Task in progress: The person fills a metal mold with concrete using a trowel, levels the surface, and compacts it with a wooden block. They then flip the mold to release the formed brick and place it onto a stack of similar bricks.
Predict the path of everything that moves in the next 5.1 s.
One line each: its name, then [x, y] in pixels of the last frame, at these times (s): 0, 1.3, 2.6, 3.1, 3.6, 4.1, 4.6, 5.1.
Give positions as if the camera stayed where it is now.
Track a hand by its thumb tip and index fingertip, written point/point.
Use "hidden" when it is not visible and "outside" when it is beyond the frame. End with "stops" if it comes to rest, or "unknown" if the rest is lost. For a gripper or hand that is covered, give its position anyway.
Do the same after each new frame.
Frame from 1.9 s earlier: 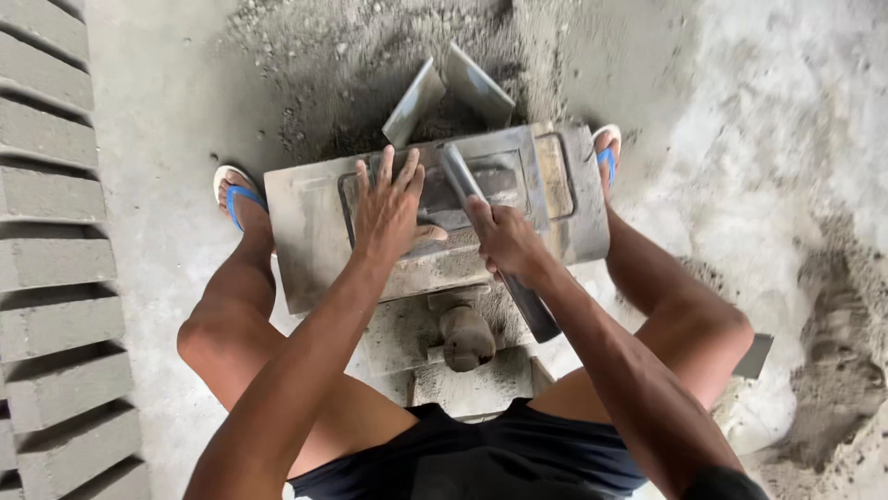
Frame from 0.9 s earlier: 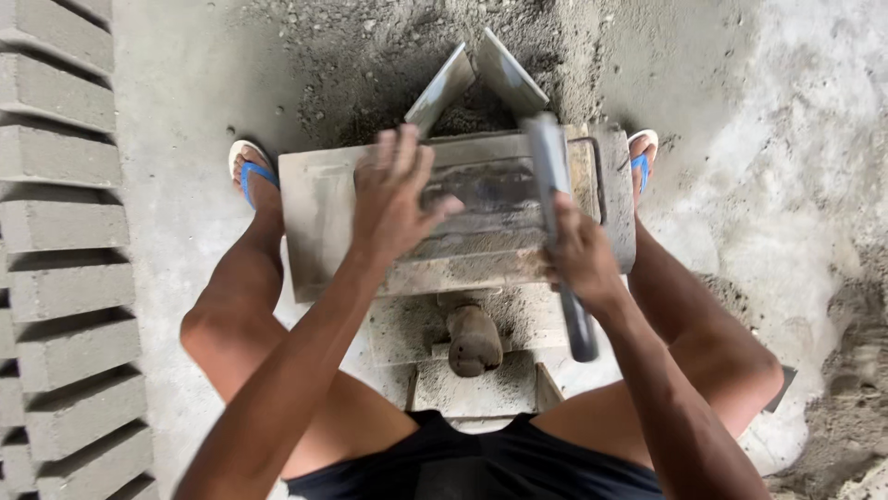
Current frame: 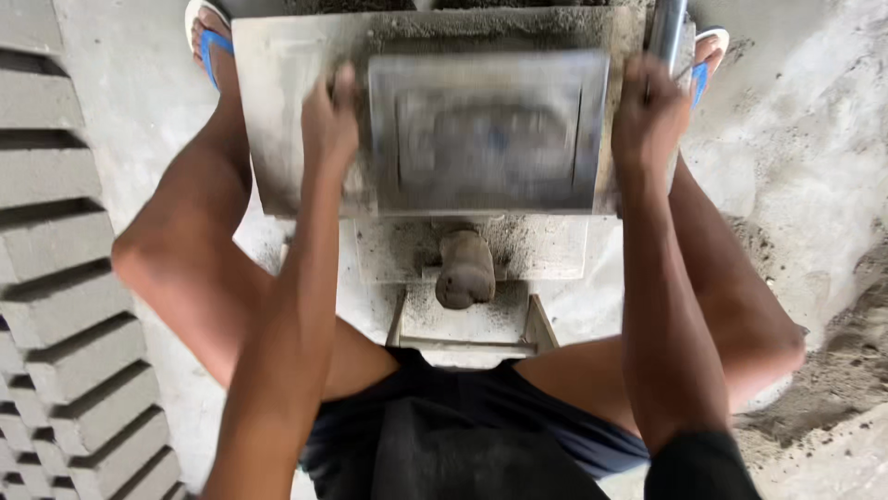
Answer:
metal brick mold with handles: [486, 136] [474, 268] [469, 248] [469, 248] [469, 248] [469, 248] [469, 248] hidden
metal mold lid plate: [486, 139] [473, 309] [511, 333] [294, 131] [298, 121] [298, 121] hidden hidden
fresh concrete brick: hidden [474, 268] [472, 303] [472, 303] [472, 303] [474, 293] outside hidden
left hand: [346, 84]/[347, 102] [378, 233]/[384, 251] [508, 364]/[504, 303] [324, 133]/[288, 130] [352, 205]/[374, 217] [376, 243]/[409, 253] outside unknown
right hand: [632, 72]/[619, 69] [586, 237]/[570, 249] [558, 373]/[561, 335] [301, 107]/[279, 67] [536, 195]/[530, 214] [547, 256]/[535, 258] unknown

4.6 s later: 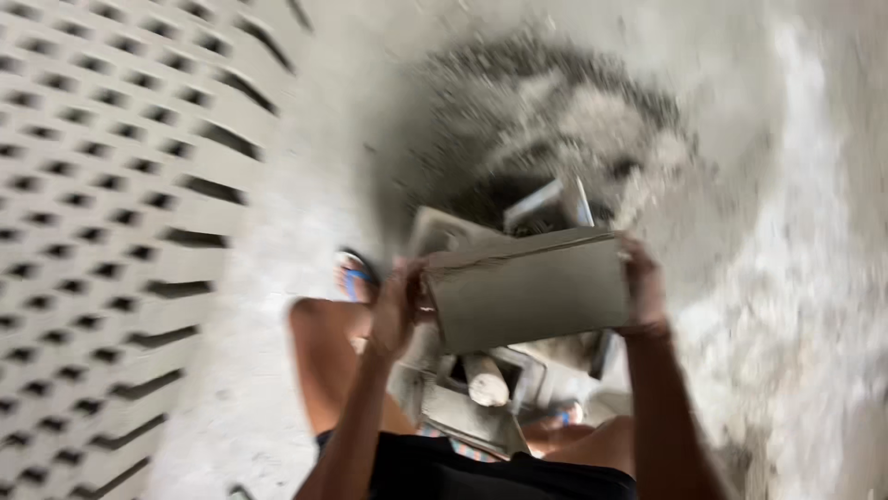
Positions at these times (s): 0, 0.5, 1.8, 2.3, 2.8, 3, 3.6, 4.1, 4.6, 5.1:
fresh concrete brick: [527, 292] hidden outside outside outside outside outside outside hidden hidden
black-faced wooden base board: hidden hidden hidden hidden outside outside outside outside outside [280, 430]
left hand: [402, 264]/[441, 267] outside outside outside outside outside outside outside outside [195, 430]/[210, 421]

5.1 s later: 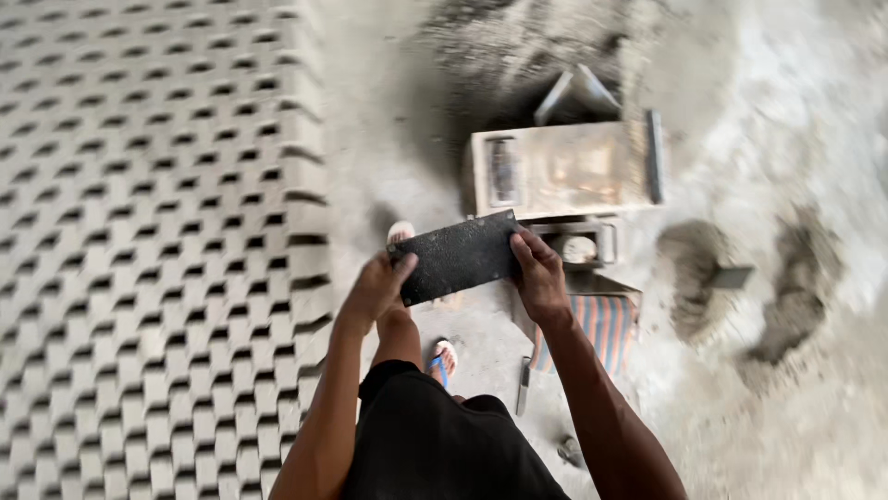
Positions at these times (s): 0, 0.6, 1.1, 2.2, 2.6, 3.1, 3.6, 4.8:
metal brick mold with handles: [576, 246] [576, 246] [576, 246] [576, 246] [576, 246] [576, 246] [569, 253] [580, 178]
black-faced wooden base board: [458, 257] [631, 125] [620, 165] [579, 168] [585, 168] [588, 156] [588, 156] hidden
left hand: [418, 259]/[413, 270] [591, 104]/[566, 108] [607, 173]/[581, 169] [570, 170]/[545, 164] [572, 172]/[565, 177] [534, 242]/[525, 235] [515, 252]/[518, 252] [624, 69]/[623, 66]
right hand: [513, 260]/[512, 241] [687, 136]/[702, 132] [646, 175]/[657, 168] [605, 170]/[612, 157] [618, 163]/[623, 171] [629, 241]/[610, 225] [621, 234]/[617, 242] [657, 69]/[636, 61]

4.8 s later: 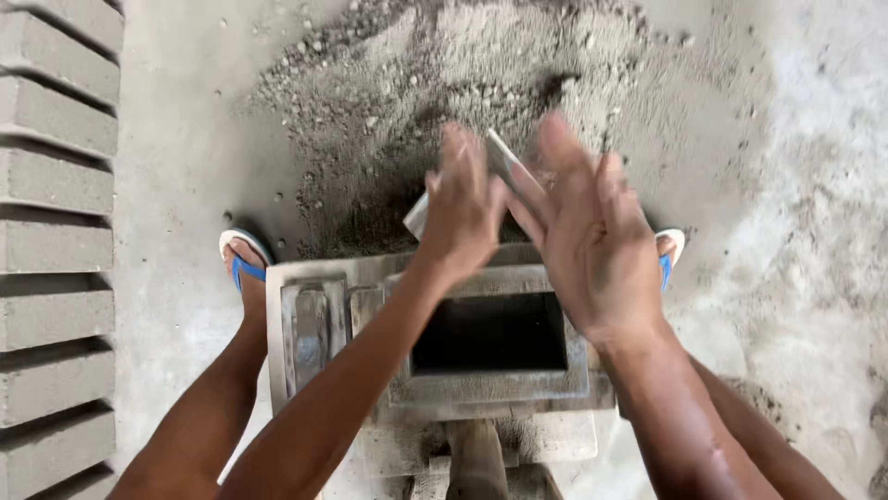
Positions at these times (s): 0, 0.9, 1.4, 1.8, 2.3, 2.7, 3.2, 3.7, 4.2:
flat scooping paddle: [422, 212] [457, 87] [396, 204] [424, 175] [406, 122] [408, 160] [465, 222] [446, 189] [360, 178]
flat scooping paddle: [513, 169] [574, 140] [534, 172] [520, 180] [561, 127] [598, 153] [526, 260] [514, 297] [447, 224]
left hand: [489, 153]/[507, 138] [438, 93]/[440, 99] [386, 206]/[383, 210] [426, 183]/[420, 189] [413, 162]/[405, 155] [408, 211]/[405, 195] [433, 242]/[435, 242] [409, 242]/[420, 226] [350, 185]/[335, 177]
right hand: [572, 160]/[522, 130] [582, 138]/[594, 150] [532, 161]/[543, 182] [513, 179]/[509, 194] [549, 151]/[551, 160] [589, 195]/[588, 236] [578, 308]/[553, 301] [566, 301]/[556, 305] [466, 207]/[461, 208]

